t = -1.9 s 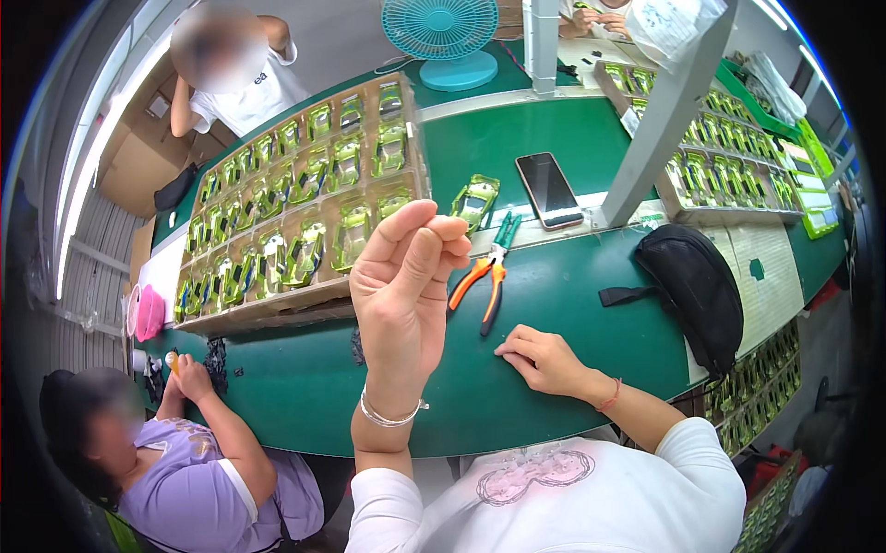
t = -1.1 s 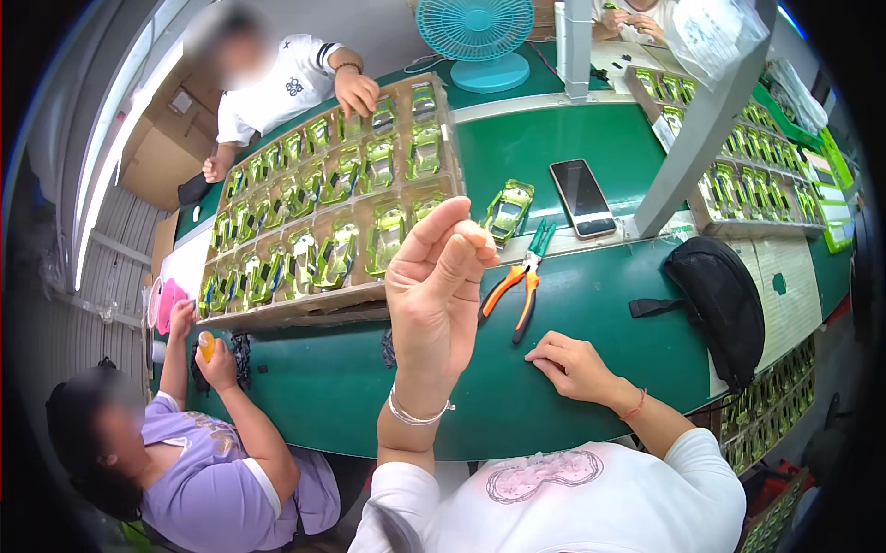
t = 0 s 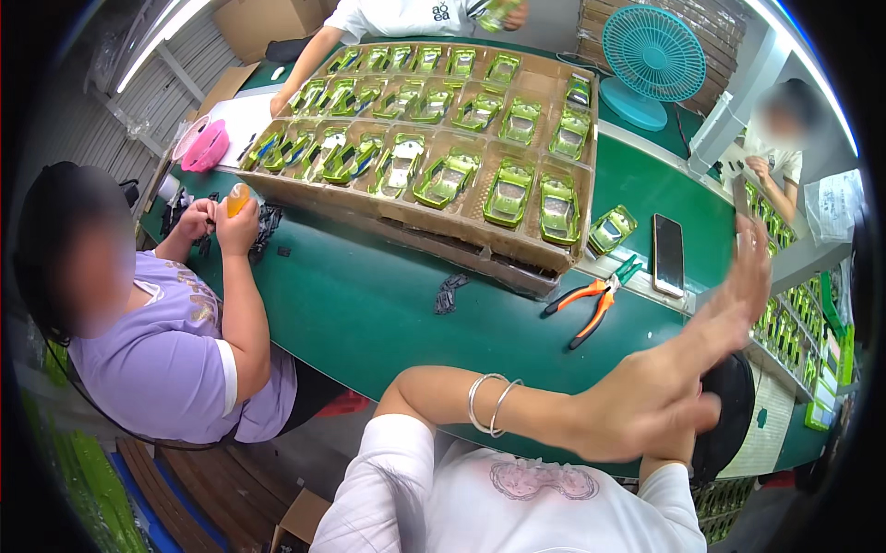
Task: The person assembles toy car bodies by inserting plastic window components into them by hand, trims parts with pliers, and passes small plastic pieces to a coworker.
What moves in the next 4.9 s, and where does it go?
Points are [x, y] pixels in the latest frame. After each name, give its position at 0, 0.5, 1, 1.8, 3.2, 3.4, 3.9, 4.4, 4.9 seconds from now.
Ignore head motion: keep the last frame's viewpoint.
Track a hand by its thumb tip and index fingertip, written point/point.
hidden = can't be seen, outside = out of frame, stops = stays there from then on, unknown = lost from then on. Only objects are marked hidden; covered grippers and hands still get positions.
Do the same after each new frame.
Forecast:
green toy car body: [579, 93] [579, 93] [579, 93] [551, 90] [572, 393] [567, 397] [562, 390] [567, 392] [568, 394]
left hand: [706, 423]/[743, 345] [666, 466]/[721, 407] [617, 420]/[631, 410] [560, 92]/[541, 77] [537, 418]/[539, 357] [533, 406]/[530, 388] [529, 405]/[528, 363] [430, 344]/[431, 331] [426, 301]/[438, 291]
right hand: [709, 301]/[750, 256] [660, 330]/[705, 300] [613, 353]/[629, 372] [599, 363]/[597, 343] [577, 422]/[589, 371] [585, 408]/[580, 375] [580, 417]/[584, 366] [576, 419]/[584, 369] [604, 380]/[598, 362]

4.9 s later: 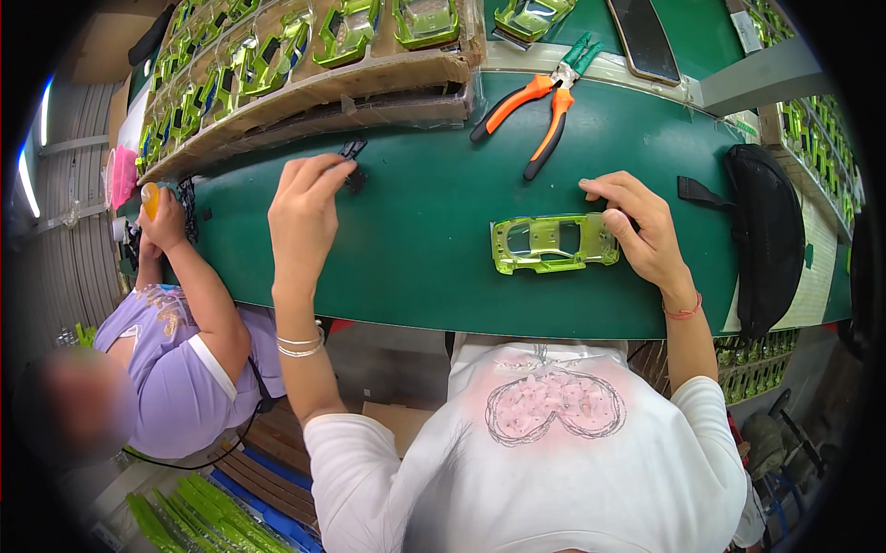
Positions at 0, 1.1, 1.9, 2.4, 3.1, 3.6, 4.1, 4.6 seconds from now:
green toy car body: [554, 242] [552, 240] [546, 240] [570, 233] [588, 243] [590, 244] [592, 251] [584, 248]
small black plastic insert: [354, 177] [541, 155] [519, 160] [541, 188] [566, 214] [576, 216] hidden hidden
left hand: [335, 180]/[341, 163] [527, 164]/[523, 153] [507, 164]/[503, 163] [525, 192]/[522, 193] [547, 218]/[541, 212] [560, 219]/[553, 220] [569, 216]/[568, 213] [561, 224]/[570, 212]
right hand: [602, 213]/[587, 187] [595, 219]/[587, 200] [556, 223]/[549, 214] [586, 212]/[578, 203] [594, 209]/[587, 214] [595, 210]/[585, 209] [596, 232]/[597, 225] [595, 235]/[601, 229]

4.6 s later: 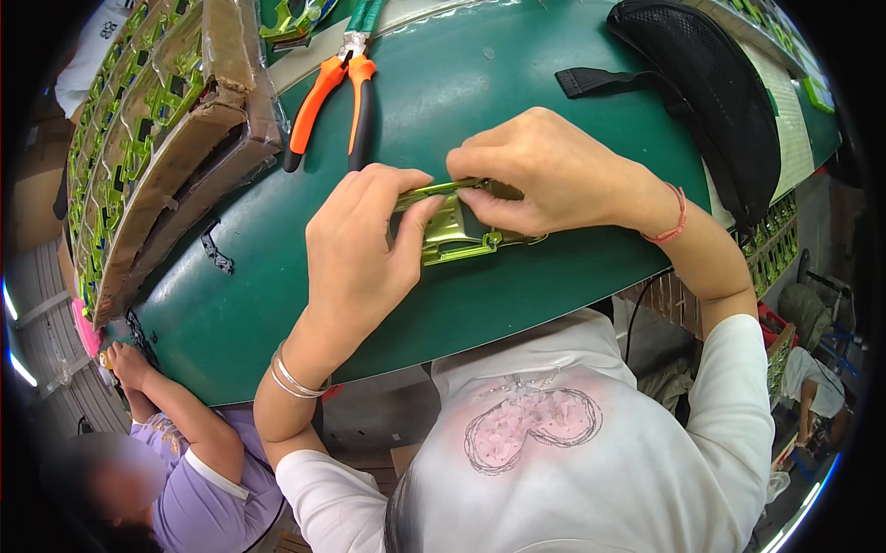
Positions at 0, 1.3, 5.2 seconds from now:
green toy car body: [457, 221] [517, 155] [434, 222]
small black plastic insert: hidden [450, 202] [432, 182]
left hand: [426, 206]/[424, 187] [383, 191]/[418, 215] [404, 190]/[408, 181]
right hand: [475, 197]/[477, 186] [456, 200]/[480, 243] [463, 189]/[453, 168]

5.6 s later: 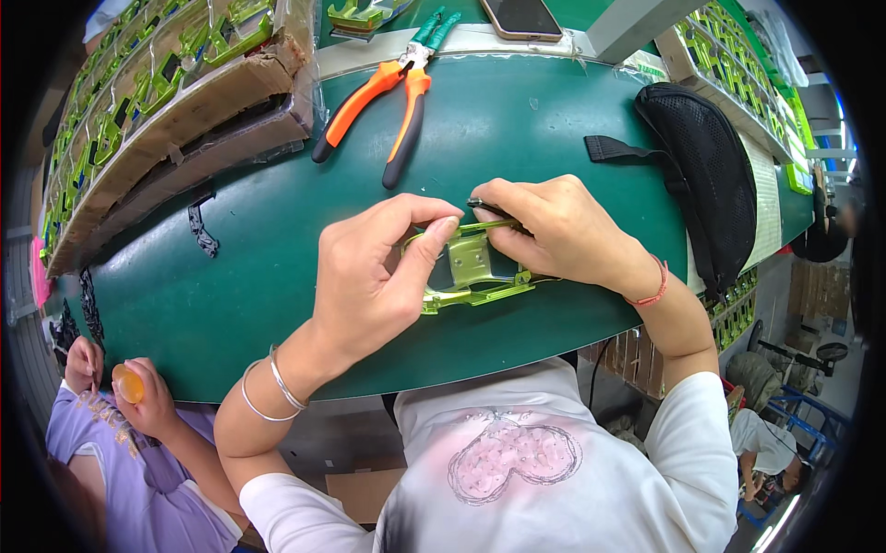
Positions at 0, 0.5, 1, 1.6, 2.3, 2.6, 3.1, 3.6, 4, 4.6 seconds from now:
green toy car body: [471, 263] [476, 306] [472, 291] [482, 213] [484, 214] [489, 223] [495, 247] [493, 259] [487, 258] [494, 242]
small black plastic insert: [486, 207] [491, 240] [488, 221] [508, 164] [494, 186] hidden hidden hidden hidden hidden
left hand: [439, 227]/[439, 222] [468, 249]/[462, 231] [447, 250]/[451, 201] [449, 245]/[435, 159] [432, 209]/[428, 155] [470, 268]/[440, 166] [477, 293]/[443, 195] [471, 304]/[444, 218] [474, 306]/[454, 215] [480, 293]/[455, 208]
right hand: [486, 229]/[485, 208] [491, 262]/[481, 249] [488, 251]/[471, 228] [514, 189]/[488, 148] [502, 198]/[492, 178] [505, 197]/[485, 181] [497, 229]/[486, 219] [491, 244]/[485, 230] [485, 247]/[481, 233] [502, 217]/[502, 184]

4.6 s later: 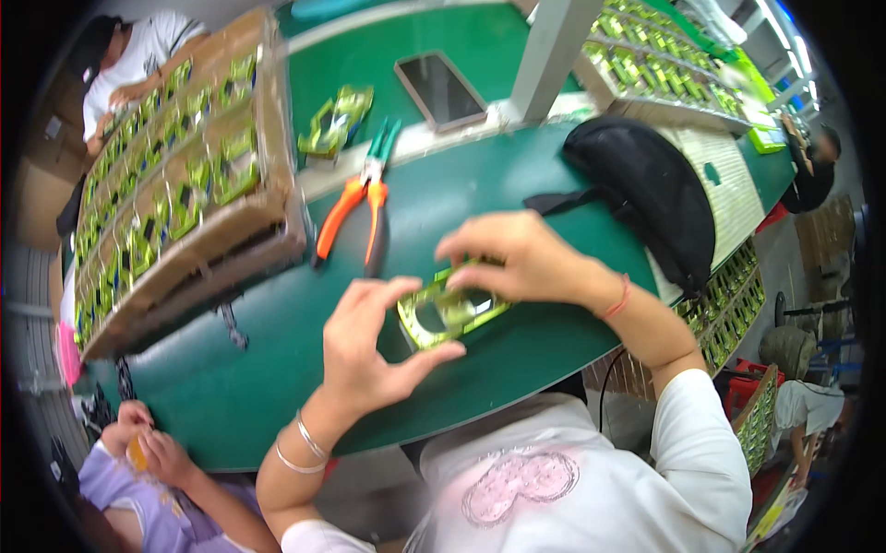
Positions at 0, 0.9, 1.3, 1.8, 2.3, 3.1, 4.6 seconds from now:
green toy car body: [454, 304] [449, 295] [444, 297] [439, 301] [453, 289] [433, 313] [425, 303]
small black plastic insert: hidden [241, 336] [251, 337] [292, 344] [450, 283] [440, 325] [435, 331]
left hand: [452, 346]/[414, 285] [255, 406]/[248, 395] [245, 348]/[242, 345] [292, 353]/[280, 344] [425, 299]/[428, 287] [411, 357]/[419, 324] [408, 334]/[407, 334]
right hand: [459, 283]/[453, 257] [489, 310]/[471, 290] [491, 274]/[479, 254] [496, 302]/[483, 273] [484, 299]/[477, 285] [499, 331]/[490, 326] [484, 337]/[473, 306]

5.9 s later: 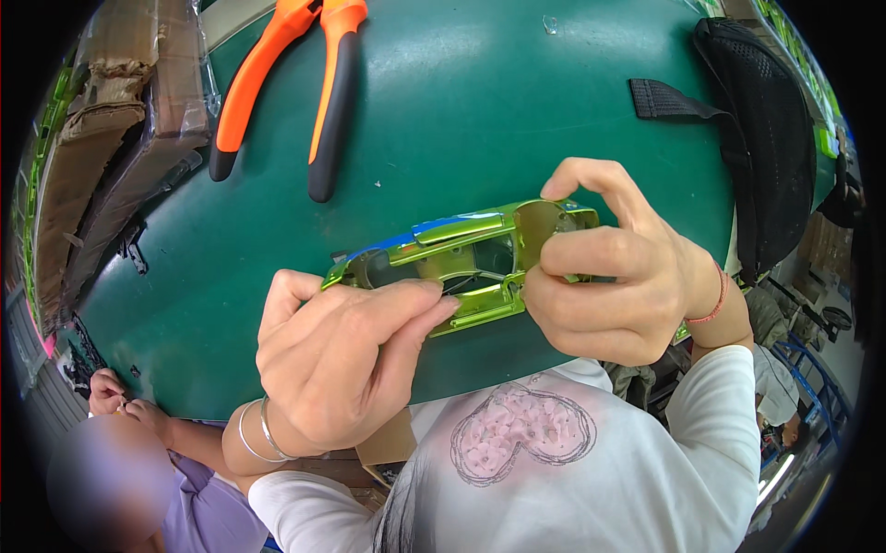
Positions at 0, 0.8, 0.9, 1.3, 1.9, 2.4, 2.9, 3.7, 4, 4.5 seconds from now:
green toy car body: [457, 260] [458, 248] [458, 249] [455, 227] [464, 230] [462, 206] [467, 184] [470, 192] [465, 198] [467, 200]
small black plastic insert: hidden [467, 281] [467, 279] [456, 271] [426, 241] [217, 299] [182, 255] stops
bunch of black plastic pieces: hidden hidden hidden hidden hidden hidden [118, 417] [118, 417] [118, 417] [236, 308]
left hand: [435, 300]/[427, 297] [419, 325]/[431, 296] [418, 326]/[429, 297] [418, 317]/[430, 282] [410, 269]/[398, 250] [226, 322]/[207, 331] [179, 330]/[146, 322] [209, 335]/[179, 320] [199, 351]/[175, 341] [224, 319]/[207, 313]
right hand: [556, 316]/[563, 304] [557, 313]/[564, 295] [557, 312]/[565, 290] [557, 289]/[560, 273] [537, 278]/[546, 266] [549, 263]/[559, 246] [551, 246]/[561, 226] [553, 246]/[563, 228] [551, 251]/[562, 235] [554, 253]/[563, 237]

